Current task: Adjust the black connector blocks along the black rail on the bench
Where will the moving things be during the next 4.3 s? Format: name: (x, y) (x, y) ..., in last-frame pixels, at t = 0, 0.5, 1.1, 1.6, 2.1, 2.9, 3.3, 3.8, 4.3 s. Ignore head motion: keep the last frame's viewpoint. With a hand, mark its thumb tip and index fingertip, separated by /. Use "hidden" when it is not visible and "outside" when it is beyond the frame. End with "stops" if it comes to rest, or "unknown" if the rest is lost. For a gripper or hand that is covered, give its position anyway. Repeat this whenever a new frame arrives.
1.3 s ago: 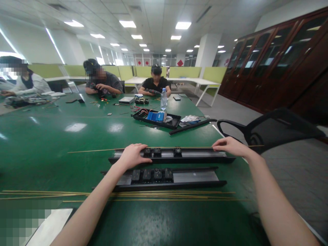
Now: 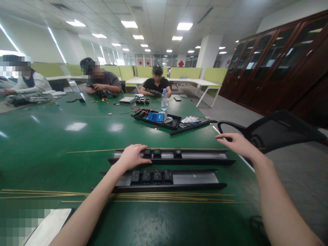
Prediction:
right hand: (212, 140)/(209, 139) (184, 149)/(182, 150) (183, 149)/(181, 150) (182, 149)/(181, 150) (183, 149)/(181, 150) (183, 149)/(181, 151) (185, 149)/(183, 150) (189, 149)/(189, 150) (209, 151)/(208, 152)

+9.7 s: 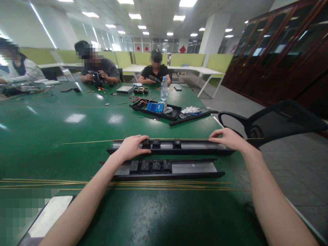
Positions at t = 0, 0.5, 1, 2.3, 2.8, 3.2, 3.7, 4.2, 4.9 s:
right hand: (209, 139)/(210, 141) (218, 141)/(218, 141) (225, 140)/(224, 141) (194, 140)/(190, 139) (185, 139)/(184, 140) (186, 139)/(185, 141) (192, 140)/(191, 141) (203, 140)/(203, 142) (220, 141)/(221, 141)

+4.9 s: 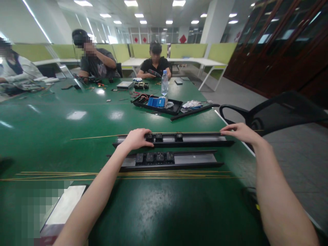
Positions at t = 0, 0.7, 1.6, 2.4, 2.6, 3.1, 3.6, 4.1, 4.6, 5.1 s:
right hand: (220, 133)/(221, 133) (229, 128)/(228, 128) (184, 133)/(180, 134) (184, 133)/(180, 134) (184, 133)/(180, 134) (185, 133)/(182, 133) (189, 133)/(187, 133) (196, 133)/(195, 134) (208, 133)/(209, 133) (225, 132)/(226, 132)

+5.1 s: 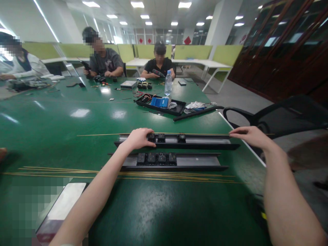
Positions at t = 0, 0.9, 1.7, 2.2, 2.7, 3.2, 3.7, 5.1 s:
right hand: (230, 135)/(230, 135) (226, 123)/(224, 121) (187, 135)/(185, 135) (187, 135)/(184, 135) (187, 135)/(184, 135) (187, 134)/(184, 134) (191, 135)/(187, 135) (224, 135)/(223, 135)

